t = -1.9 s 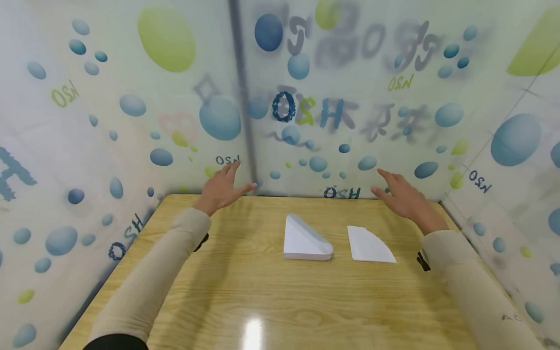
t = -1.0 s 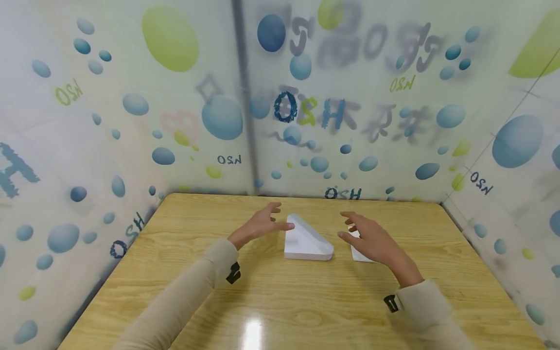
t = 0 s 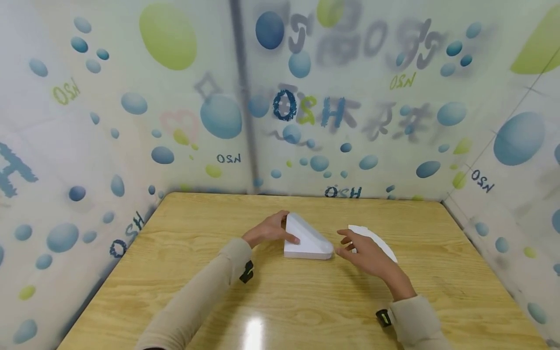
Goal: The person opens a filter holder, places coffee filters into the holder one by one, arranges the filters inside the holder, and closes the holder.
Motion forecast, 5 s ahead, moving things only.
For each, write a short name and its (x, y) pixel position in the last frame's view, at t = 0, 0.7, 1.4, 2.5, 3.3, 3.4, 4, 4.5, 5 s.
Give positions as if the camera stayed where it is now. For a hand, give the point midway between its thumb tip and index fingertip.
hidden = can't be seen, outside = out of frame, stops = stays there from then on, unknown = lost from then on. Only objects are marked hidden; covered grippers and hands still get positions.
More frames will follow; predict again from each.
white filter holder with translucent hinged lid: (304, 240) (304, 240) (304, 239) (303, 243) (301, 248) (301, 249) stops
left hand: (290, 226) (291, 225) (290, 224) (286, 223) (286, 236) (286, 238) (287, 244) stops
right hand: (332, 240) (333, 241) (334, 241) (332, 240) (327, 241) (325, 241) (303, 238) (291, 241) (291, 242)

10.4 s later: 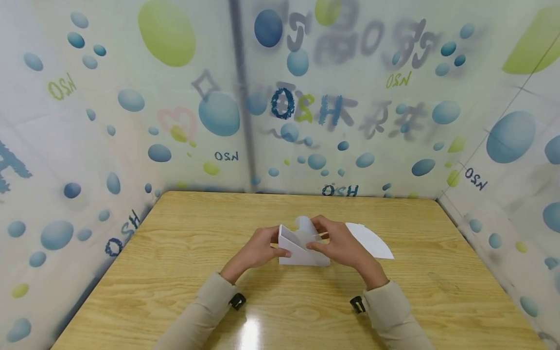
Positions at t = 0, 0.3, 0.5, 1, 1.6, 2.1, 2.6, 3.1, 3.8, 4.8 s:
right hand: (301, 236) (302, 236) (303, 236) (305, 236) (308, 235) (311, 235) (314, 235) (318, 235) (323, 234) (330, 236)

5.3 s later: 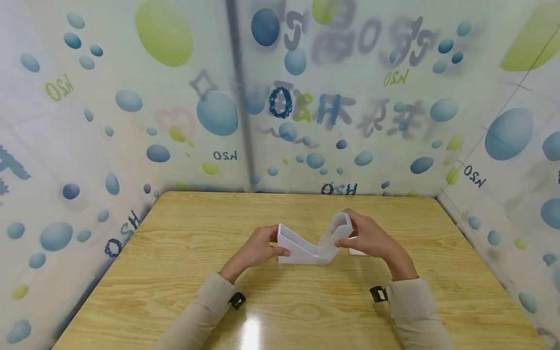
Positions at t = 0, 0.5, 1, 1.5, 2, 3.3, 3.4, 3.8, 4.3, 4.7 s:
right hand: (330, 234) (332, 233) (334, 234) (338, 235) (340, 236) (348, 240) stops

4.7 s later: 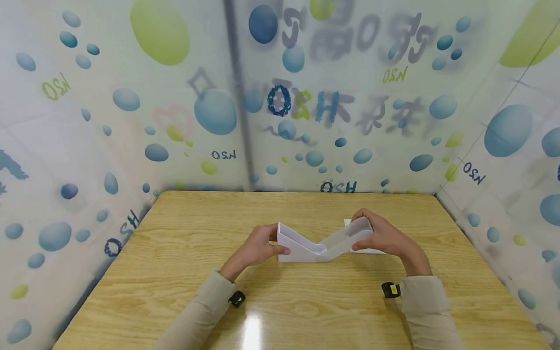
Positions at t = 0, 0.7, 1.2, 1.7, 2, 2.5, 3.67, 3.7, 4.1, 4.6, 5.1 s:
white paper coffee filter: (365, 249) (365, 249) (365, 249) (365, 249) (365, 249) (369, 241) (370, 238) (369, 238) (370, 238) (373, 233) (375, 228)
right hand: (347, 235) (375, 233) (376, 234) (376, 240) (376, 242) (376, 242) (382, 239) (382, 238) (382, 238) (384, 236) (387, 231)

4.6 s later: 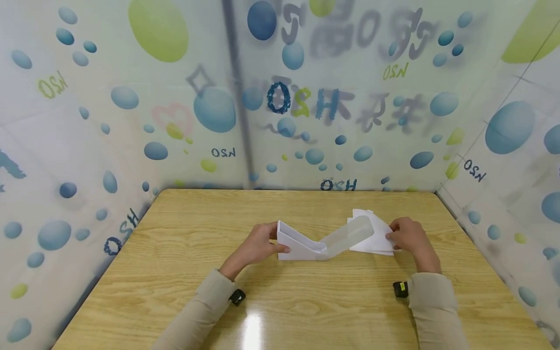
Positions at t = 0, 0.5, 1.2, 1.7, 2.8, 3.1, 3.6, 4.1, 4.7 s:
white paper coffee filter: (373, 231) (374, 226) (376, 213) (377, 205) (366, 196) (357, 198) (347, 201) (334, 206) (324, 210)
right hand: (384, 234) (387, 229) (389, 219) (392, 211) (383, 203) (373, 204) (363, 208) (350, 211) (340, 215)

